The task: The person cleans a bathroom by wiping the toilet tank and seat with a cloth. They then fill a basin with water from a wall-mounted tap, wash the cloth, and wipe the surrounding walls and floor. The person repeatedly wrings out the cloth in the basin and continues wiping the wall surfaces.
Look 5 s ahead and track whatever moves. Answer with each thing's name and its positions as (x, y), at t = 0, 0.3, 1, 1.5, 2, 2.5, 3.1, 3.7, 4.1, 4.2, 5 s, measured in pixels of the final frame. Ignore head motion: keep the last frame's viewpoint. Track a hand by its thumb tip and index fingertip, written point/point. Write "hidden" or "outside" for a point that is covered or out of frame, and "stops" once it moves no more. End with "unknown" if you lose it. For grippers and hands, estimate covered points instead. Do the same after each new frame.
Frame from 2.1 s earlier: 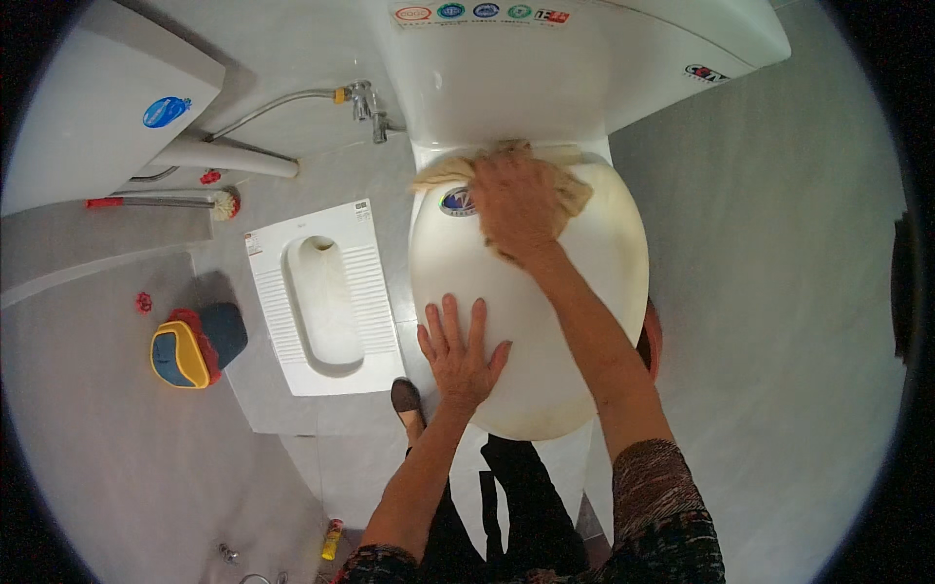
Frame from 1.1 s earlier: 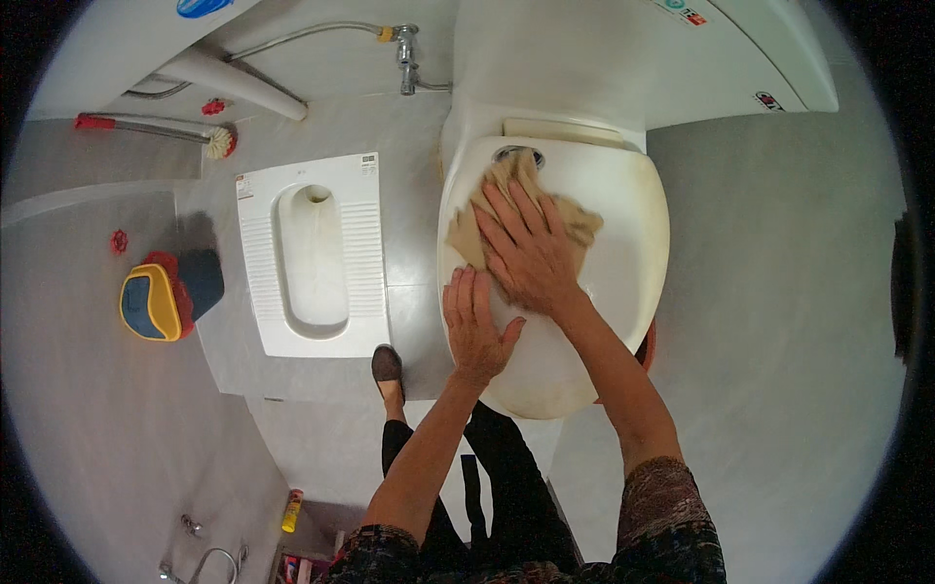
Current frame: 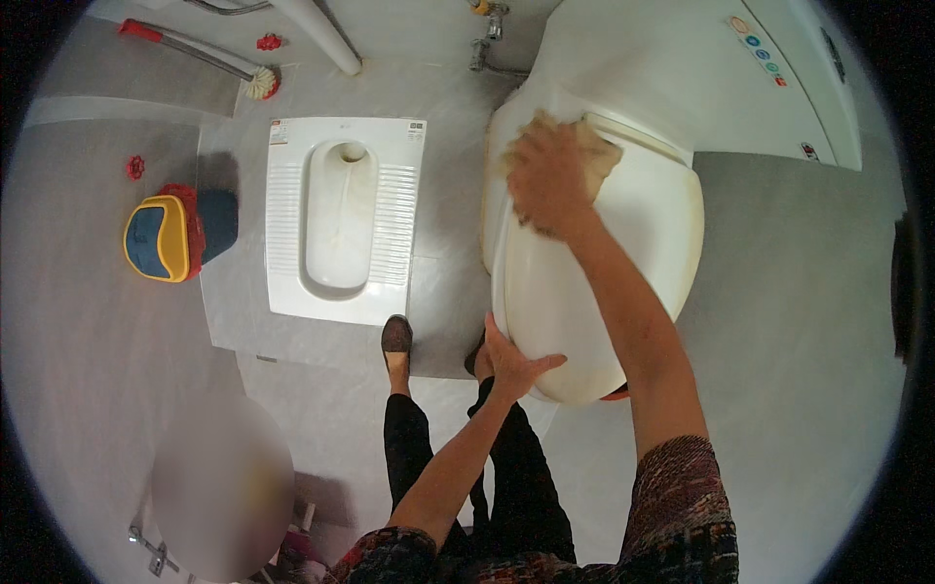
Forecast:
beige cleaning cloth: (573, 164) (541, 278) (653, 209) (666, 262) (591, 364) (632, 318) (561, 384) (541, 273) (565, 133) (552, 141) (517, 301)
left hand: (560, 357)/(492, 313) (518, 361)/(486, 314) (577, 308)/(572, 241) unknown
right hand: (516, 175)/(520, 160) (503, 307)/(500, 285) (638, 212)/(659, 183) (668, 272)/(682, 262) (554, 358)/(592, 356) (627, 316)/(657, 314) (551, 378)/(576, 387) (507, 289)/(501, 265) (524, 166)/(532, 143) (517, 187)/(527, 164) (506, 307)/(492, 280)

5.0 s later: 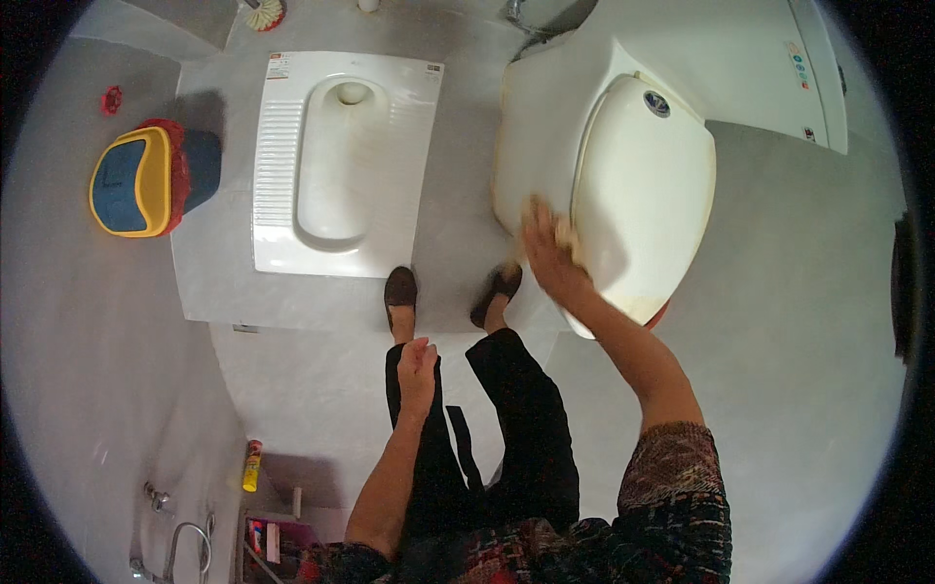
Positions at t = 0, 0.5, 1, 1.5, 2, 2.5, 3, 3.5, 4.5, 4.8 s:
beige cleaning cloth: (560, 241) (550, 247) (587, 326) (540, 288) (621, 316) (660, 243) (622, 282) (643, 264) (602, 327) (677, 295)
red-brown plastic basin: (657, 315) (657, 315) (657, 315) (657, 315) (657, 315) (657, 315) (657, 315) (657, 315) (657, 315) (633, 302)
left hand: (433, 348)/(429, 341) (444, 342)/(439, 333) (483, 366)/(478, 358) (509, 383)/(502, 376) (567, 327)/(561, 306) (614, 282)/(622, 250) (612, 280)/(619, 249) (605, 279)/(617, 249) (611, 280)/(619, 249) (614, 280)/(623, 249)
right hand: (547, 247)/(535, 219) (559, 249)/(538, 222) (573, 326)/(570, 316) (534, 302)/(533, 292) (616, 324)/(632, 315) (678, 243)/(681, 235) (632, 283)/(620, 269) (639, 276)/(634, 263) (615, 317)/(604, 314) (672, 303)/(673, 302)

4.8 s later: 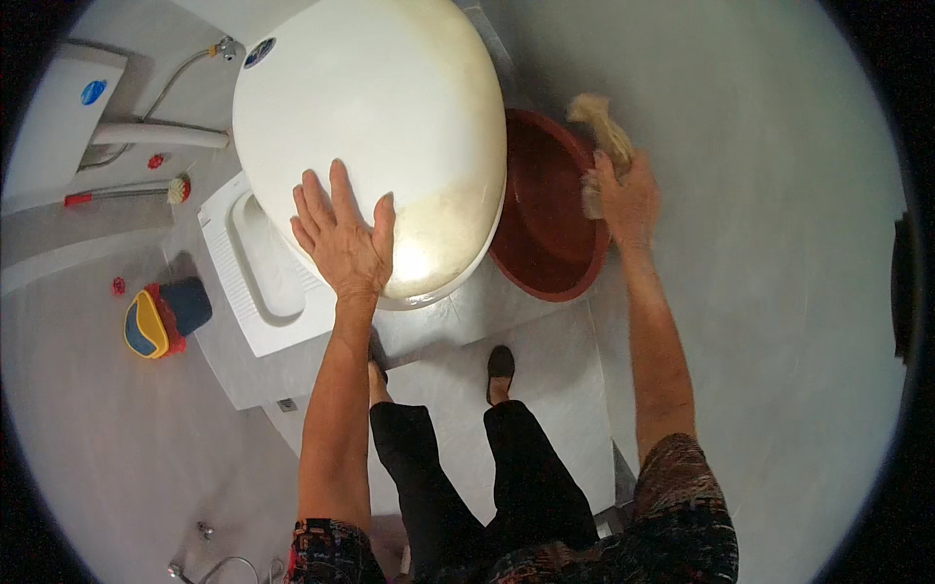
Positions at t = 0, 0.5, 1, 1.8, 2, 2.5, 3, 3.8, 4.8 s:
beige cleaning cloth: (602, 143) (630, 200) (553, 406) (387, 443) (377, 441) (338, 441) (342, 458) (342, 479) (346, 495)
red-brown plastic basin: (546, 204) (558, 229) (466, 370) (338, 449) (329, 451) (320, 438) (318, 429) (306, 447) (306, 447)
left hand: (388, 201)/(337, 166) (406, 191)/(345, 154) (409, 426)/(386, 435) (381, 483)/(384, 479) (369, 475)/(373, 473) (356, 454)/(358, 454) (354, 449)/(355, 447) (223, 540)/(208, 541) (213, 529)/(207, 529)
right hand: (595, 161)/(615, 160) (611, 232)/(622, 210) (525, 381)/(534, 365) (370, 434)/(379, 430) (357, 431)/(369, 430) (330, 436)/(336, 436) (337, 455)/(342, 454) (332, 473)/(340, 472) (338, 490)/(344, 489)

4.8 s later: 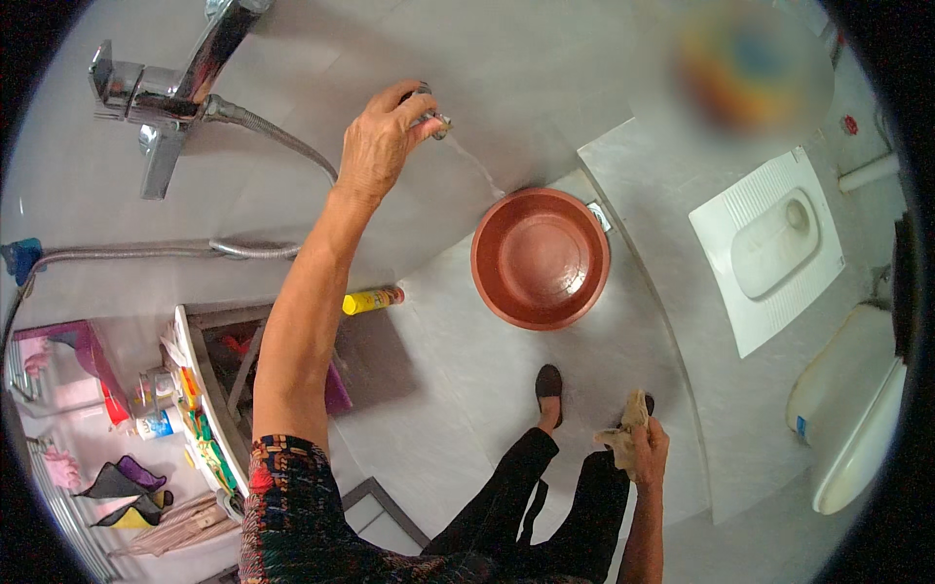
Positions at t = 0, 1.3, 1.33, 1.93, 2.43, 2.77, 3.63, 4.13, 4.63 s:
beige cleaning cloth: (627, 434) (692, 465) (688, 464) (666, 460) (654, 467) (650, 471) (643, 479) (635, 439) (514, 413)
left hand: (438, 126)/(430, 105) (430, 118)/(416, 96) (429, 119)/(416, 96) (436, 122)/(425, 96) (438, 123)/(429, 95) (444, 122)/(435, 92) (444, 124)/(431, 89) (548, 313)/(530, 279) (514, 402)/(515, 392)
right hand: (639, 425)/(634, 428) (705, 451)/(698, 455) (701, 451)/(694, 455) (678, 453)/(670, 453) (668, 461)/(663, 456) (664, 468)/(658, 463) (657, 474)/(650, 470) (623, 447)/(621, 436) (588, 371)/(597, 359)

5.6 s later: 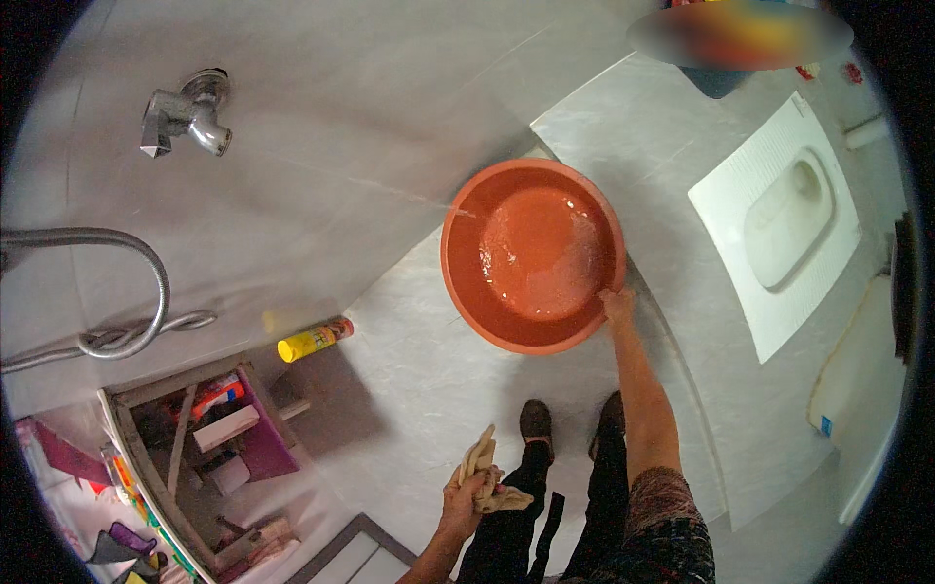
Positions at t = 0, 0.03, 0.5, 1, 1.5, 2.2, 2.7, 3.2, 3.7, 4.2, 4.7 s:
beige cleaning cloth: (486, 474) (488, 475) (489, 477) (511, 485) (544, 544) outside outside hidden hidden hidden hidden
left hand: (480, 473)/(485, 460) (481, 473)/(487, 461) (482, 474)/(487, 463) (514, 485)/(511, 466) (549, 539)/(546, 512) outside outside unknown
right hand: (602, 293)/(605, 286) (604, 292)/(607, 286) (613, 284)/(614, 284) (601, 362)/(597, 358) (584, 509)/(574, 498) outside outside unknown

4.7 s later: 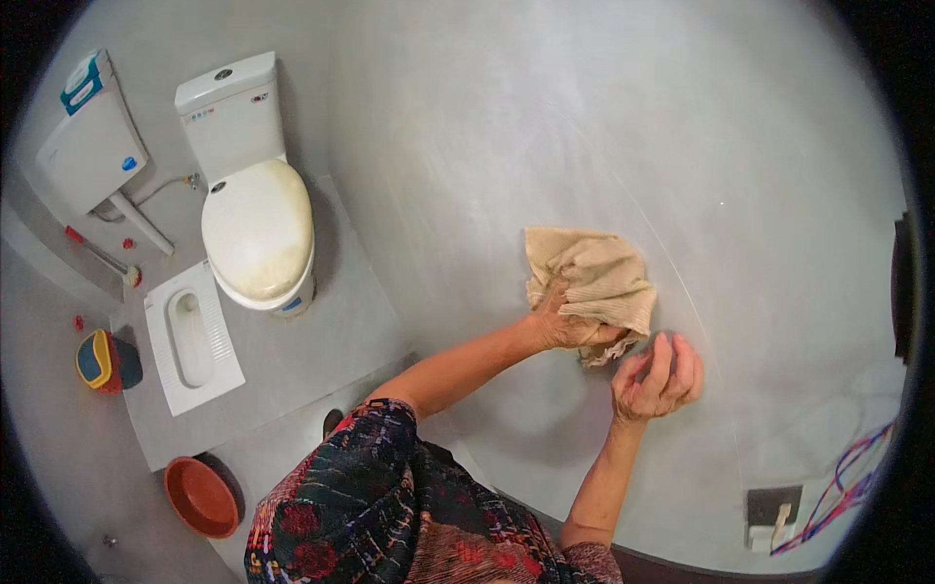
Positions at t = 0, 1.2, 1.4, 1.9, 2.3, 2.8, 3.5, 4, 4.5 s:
beige cleaning cloth: (592, 285) (475, 138) (450, 110) (486, 250) (490, 280) (411, 181) (497, 381) (435, 267) (402, 229)
left hand: (622, 326)/(627, 272) (498, 154)/(477, 109) (470, 108)/(443, 74) (502, 273)/(484, 228) (500, 285)/(492, 258) (427, 176)/(407, 160) (498, 352)/(489, 354) (438, 247)/(445, 245) (397, 203)/(402, 209)
right hand: (657, 355)/(662, 335) (605, 284)/(613, 261) (601, 283)/(608, 264) (587, 280)/(588, 269) (584, 283)/(587, 279) (597, 296)/(601, 292) (579, 284)/(582, 280) (588, 291)/(595, 287) (592, 299)/(609, 297)

